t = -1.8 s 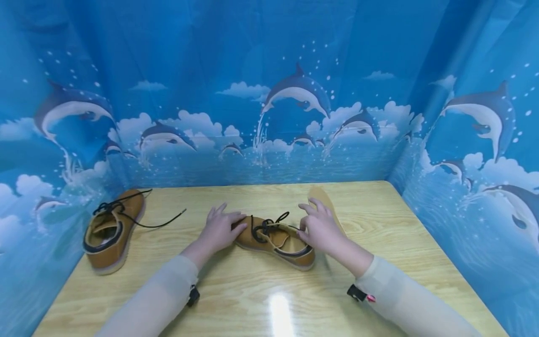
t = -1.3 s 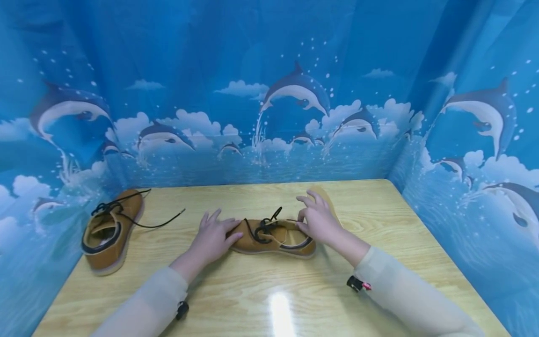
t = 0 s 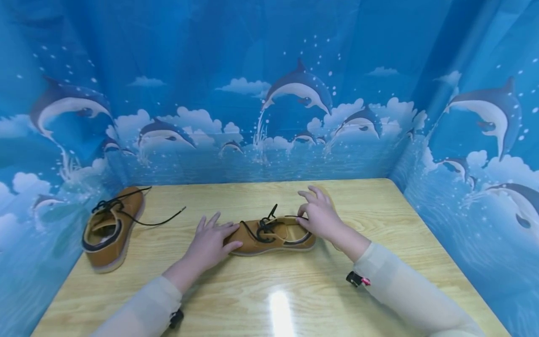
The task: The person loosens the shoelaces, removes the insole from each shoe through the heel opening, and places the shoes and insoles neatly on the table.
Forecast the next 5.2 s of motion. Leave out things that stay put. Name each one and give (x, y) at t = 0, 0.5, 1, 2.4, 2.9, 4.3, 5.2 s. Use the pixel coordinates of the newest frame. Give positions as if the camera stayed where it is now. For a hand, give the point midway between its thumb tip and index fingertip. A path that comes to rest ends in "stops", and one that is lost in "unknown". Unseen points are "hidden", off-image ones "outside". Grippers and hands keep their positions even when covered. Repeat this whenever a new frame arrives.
tan insole: (294, 232) hidden hidden hidden (294, 230) (296, 221) (326, 215)
right hand: (297, 221) (293, 229) (294, 233) (293, 233) (290, 226) (296, 210) (329, 206)

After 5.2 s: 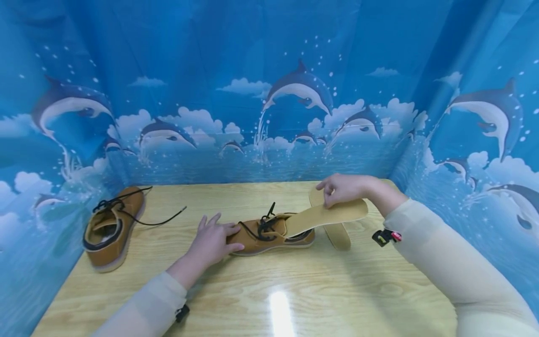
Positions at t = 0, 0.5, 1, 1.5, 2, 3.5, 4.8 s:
tan insole: (327, 215) (335, 212) (352, 201) (361, 194) (368, 194) (362, 215) (363, 215)
right hand: (330, 206) (340, 202) (359, 193) (373, 191) (381, 192) (380, 218) (346, 202)

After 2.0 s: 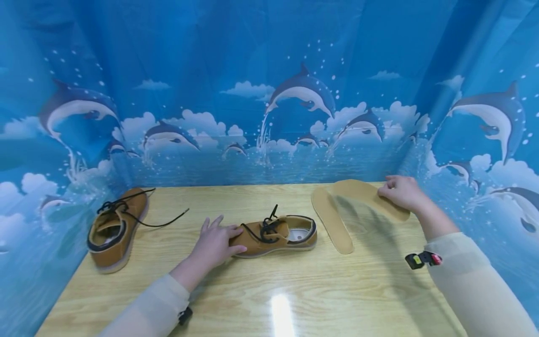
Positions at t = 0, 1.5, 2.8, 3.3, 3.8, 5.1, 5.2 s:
tan insole: (371, 196) (365, 217) stops
right hand: (383, 195) (382, 220) (348, 204) (329, 208) (314, 215) (313, 235) (312, 235)

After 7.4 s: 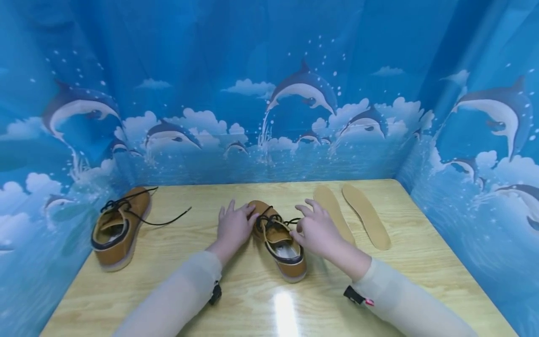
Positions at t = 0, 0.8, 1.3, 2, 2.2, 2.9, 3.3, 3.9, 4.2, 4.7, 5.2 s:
left hand: (256, 210) (260, 207) (263, 204) (263, 204) (263, 204) (255, 200) (256, 206) (275, 215) (287, 221) (297, 229) (285, 231)
right hand: (294, 237) (286, 242) (284, 242) (284, 241) (284, 241) (293, 230) (305, 220) (322, 206) (326, 203) (334, 200) (335, 201)

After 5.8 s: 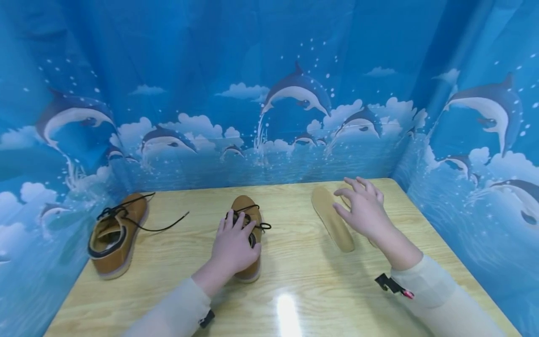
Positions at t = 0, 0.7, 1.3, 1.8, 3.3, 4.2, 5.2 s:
brown leather shoe with black laces: (246, 239) (215, 238) (186, 235) (173, 233) (161, 231) stops
left hand: (257, 231) (223, 231) (194, 228) (179, 227) (173, 223) (190, 216) (229, 217)
right hand: (335, 200) (338, 199) (340, 199) (341, 198) (339, 200) (331, 203) (320, 205)

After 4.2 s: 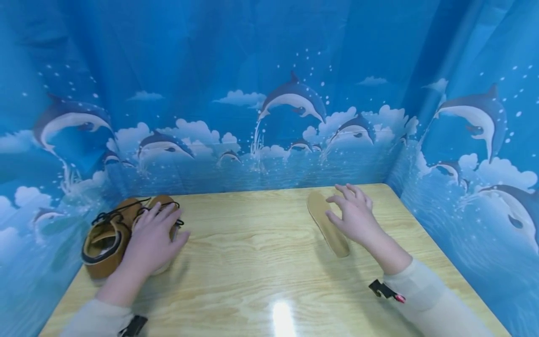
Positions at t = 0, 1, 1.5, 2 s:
left hand: (186, 220) (226, 221) (242, 218) (246, 210)
right hand: (326, 207) (316, 209) (307, 206) (301, 202)

